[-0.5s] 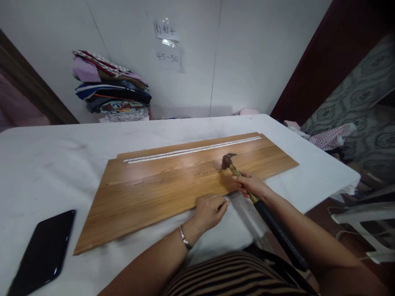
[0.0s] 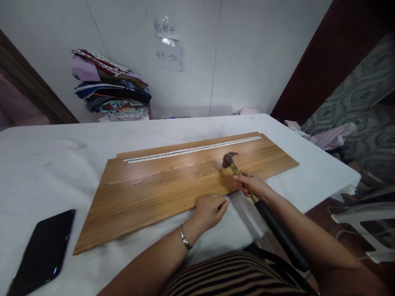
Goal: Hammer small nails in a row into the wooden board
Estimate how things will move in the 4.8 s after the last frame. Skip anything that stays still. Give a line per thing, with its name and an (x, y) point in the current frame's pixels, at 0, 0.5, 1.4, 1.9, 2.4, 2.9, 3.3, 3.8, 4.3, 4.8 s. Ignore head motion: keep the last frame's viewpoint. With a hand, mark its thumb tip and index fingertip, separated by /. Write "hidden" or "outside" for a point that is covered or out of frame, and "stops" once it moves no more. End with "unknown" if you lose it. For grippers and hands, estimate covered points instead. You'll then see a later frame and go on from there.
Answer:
claw hammer with yellow and black handle: (257, 202) (257, 202) (257, 202) (258, 201) (260, 200) (266, 192) (264, 191) (266, 193) (263, 193) (262, 193)
left hand: (227, 203)/(224, 208) (227, 203)/(225, 208) (227, 203)/(224, 207) (227, 202)/(223, 208) (226, 203)/(223, 208) (225, 201)/(223, 205) (224, 199)/(223, 202) (220, 194)/(218, 200) stops
right hand: (233, 177)/(238, 178) (232, 176)/(238, 178) (233, 176)/(239, 178) (233, 177)/(239, 178) (235, 177)/(239, 178) (239, 173)/(239, 175) stops

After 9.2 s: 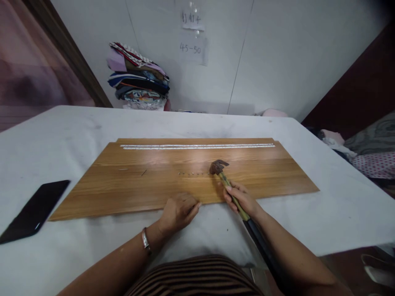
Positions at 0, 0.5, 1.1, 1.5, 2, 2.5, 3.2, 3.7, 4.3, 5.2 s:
left hand: (199, 204)/(193, 210) (199, 204)/(193, 211) (199, 204)/(193, 211) (199, 204)/(193, 211) (199, 204)/(193, 210) (199, 203)/(193, 210) (199, 204)/(193, 210) (199, 204)/(193, 210) (200, 205)/(195, 210) (135, 172)/(126, 170)

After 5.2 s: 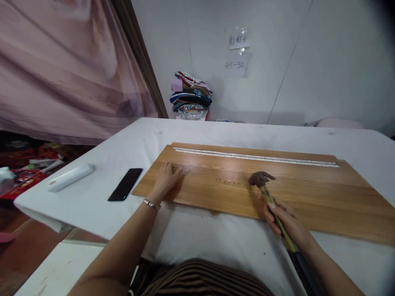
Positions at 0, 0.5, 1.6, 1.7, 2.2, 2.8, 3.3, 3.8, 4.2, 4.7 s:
left hand: (182, 168)/(176, 166) (186, 179)/(185, 169) (238, 225)/(240, 220) (248, 223)/(243, 222) (247, 208)/(239, 211) (247, 207)/(239, 209) (247, 207)/(240, 209) (247, 208)/(240, 209) (246, 207)/(242, 207) (246, 206)/(243, 207)

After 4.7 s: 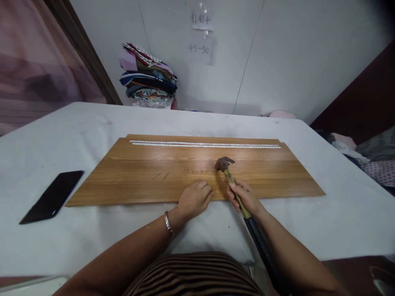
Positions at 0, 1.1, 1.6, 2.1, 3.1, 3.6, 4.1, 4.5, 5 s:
claw hammer with yellow and black handle: (248, 216) (247, 216) (248, 216) (248, 217) (249, 217) (248, 215) (245, 217) (238, 219) (234, 219)
right hand: (230, 183)/(225, 184) (229, 184)/(224, 185) (231, 183)/(225, 184) (230, 184)/(225, 185) (230, 184)/(227, 186) (231, 183)/(226, 184) (228, 181)/(227, 186) (223, 181)/(222, 186) (219, 179)/(219, 182)

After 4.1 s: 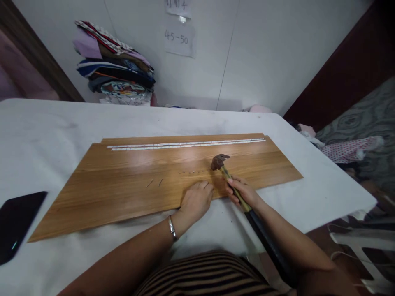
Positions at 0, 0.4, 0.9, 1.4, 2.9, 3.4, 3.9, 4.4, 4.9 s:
claw hammer with yellow and black handle: (248, 210) (242, 214) (238, 214) stops
right hand: (228, 179)/(227, 183) (223, 179)/(222, 185) (220, 178)/(218, 180) (220, 179)/(218, 180) (220, 180)/(218, 182) (219, 182)/(220, 182) (220, 184)/(220, 180) (219, 186)/(218, 180) (218, 186)/(217, 182)

